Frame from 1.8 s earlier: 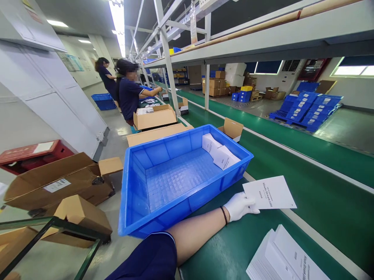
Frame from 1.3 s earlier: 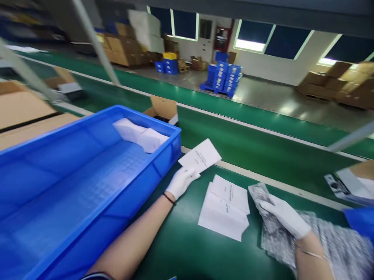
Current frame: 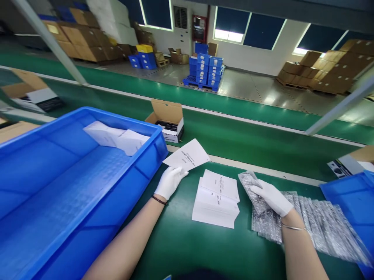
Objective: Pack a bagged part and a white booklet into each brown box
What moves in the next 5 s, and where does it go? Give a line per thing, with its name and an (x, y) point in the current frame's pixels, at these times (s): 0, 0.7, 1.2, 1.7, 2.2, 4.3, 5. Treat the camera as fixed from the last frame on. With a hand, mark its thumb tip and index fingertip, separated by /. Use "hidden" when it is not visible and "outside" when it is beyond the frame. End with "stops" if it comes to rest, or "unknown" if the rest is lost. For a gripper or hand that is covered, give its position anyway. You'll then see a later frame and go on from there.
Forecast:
white booklet: (187, 156) (164, 173) (173, 153) (182, 148) (197, 138) (306, 154) (306, 154)
bubble-bagged part: (253, 191) (180, 125) (181, 131) (193, 134) hidden hidden hidden
white booklet: (220, 185) (220, 185) (220, 185) (220, 185) (220, 185) (189, 159) (187, 162)
left hand: (185, 169)/(182, 165) (174, 171)/(179, 163) (178, 164)/(180, 156) (178, 160)/(179, 153) (179, 161)/(181, 156) (185, 166)/(180, 154) (181, 163)/(181, 158)
right hand: (249, 184)/(247, 181) (187, 124)/(184, 123) (183, 134)/(183, 131) (191, 154)/(184, 152) (203, 155)/(203, 145) (262, 181)/(259, 175) (263, 182)/(260, 176)

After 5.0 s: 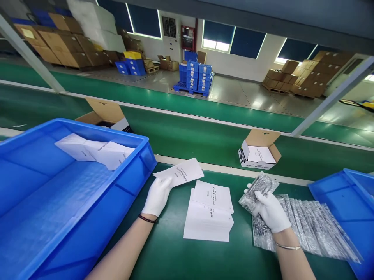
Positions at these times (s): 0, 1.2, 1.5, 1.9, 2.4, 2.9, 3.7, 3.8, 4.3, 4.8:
white booklet: (179, 173) (179, 168) (179, 167) (178, 168) (178, 182) (168, 185) (171, 166) (178, 162) (199, 146) (208, 149)
bubble-bagged part: (258, 193) (259, 195) (260, 195) (259, 195) (248, 191) (160, 134) (170, 144) (170, 144) hidden hidden
left hand: (173, 175)/(172, 169) (172, 177)/(173, 170) (171, 176)/(172, 168) (173, 177)/(173, 168) (169, 184)/(170, 180) (162, 183)/(163, 182) (171, 174)/(170, 162) (171, 174)/(172, 162) (169, 172)/(173, 166) (171, 174)/(176, 167)

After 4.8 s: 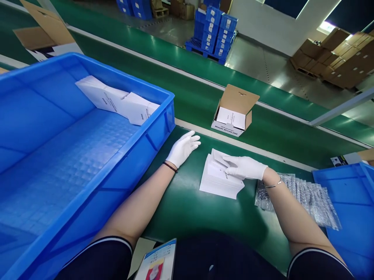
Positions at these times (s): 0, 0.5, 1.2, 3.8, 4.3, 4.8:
white booklet: (224, 160) (212, 147) (198, 134) (197, 136) (202, 134) (195, 139)
bubble-bagged part: hidden hidden (256, 181) hidden hidden (270, 162)
left hand: (191, 136)/(194, 132) (205, 150)/(200, 132) (196, 140)/(195, 129) (189, 145)/(194, 137) (195, 140)/(194, 134) (191, 138)/(193, 133)
right hand: (225, 171)/(221, 155) (211, 166)/(206, 159) (259, 191)/(262, 191) unknown

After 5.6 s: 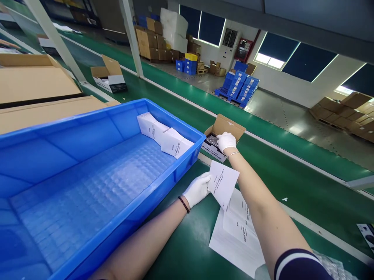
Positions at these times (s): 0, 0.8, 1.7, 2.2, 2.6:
white booklet: (223, 184) (237, 150) outside stops
white booklet: (241, 208) (241, 208) (243, 205) (232, 193) (226, 185)
left hand: (214, 176)/(217, 171) (211, 173)/(208, 165) (215, 179)/(216, 172) (227, 197)/(225, 177) (220, 187)/(222, 178)
right hand: (218, 141)/(217, 139) (236, 160)/(230, 153) (247, 219)/(240, 199) (228, 210)/(229, 197) (310, 279)/outside

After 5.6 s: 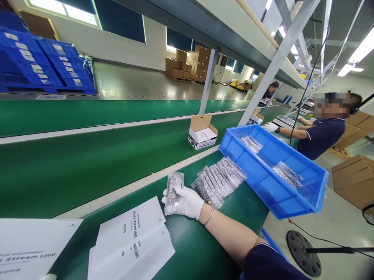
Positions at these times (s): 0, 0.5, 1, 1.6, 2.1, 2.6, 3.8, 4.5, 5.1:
white booklet: hidden hidden (14, 264) outside (37, 264) (16, 250) (200, 137) stops
bubble-bagged part: (174, 193) (172, 194) (103, 203) outside outside outside hidden hidden hidden
white booklet: (130, 226) (130, 226) (130, 226) (130, 226) (130, 226) (130, 226) (122, 230) (129, 229) (126, 222)
right hand: (172, 186)/(168, 189) (172, 195)/(166, 194) unknown

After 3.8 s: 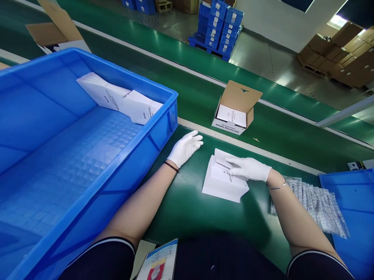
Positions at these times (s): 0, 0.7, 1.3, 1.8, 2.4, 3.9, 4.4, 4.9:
white booklet: (226, 159) (227, 162) (229, 157) (198, 130) (199, 133) hidden hidden (198, 132)
bubble-bagged part: hidden hidden hidden hidden (281, 184) (270, 170) (268, 171) (262, 168)
left hand: (192, 134)/(197, 132) (197, 138)/(201, 136) (197, 138)/(202, 136) (197, 142)/(195, 132) (194, 141)/(195, 132) unknown
right hand: (227, 171)/(224, 158) (231, 177)/(225, 161) (235, 159)/(228, 155) (256, 169)/(256, 166) (282, 190)/(285, 194) (273, 171)/(269, 166) (270, 170)/(267, 167) (264, 171)/(262, 168)

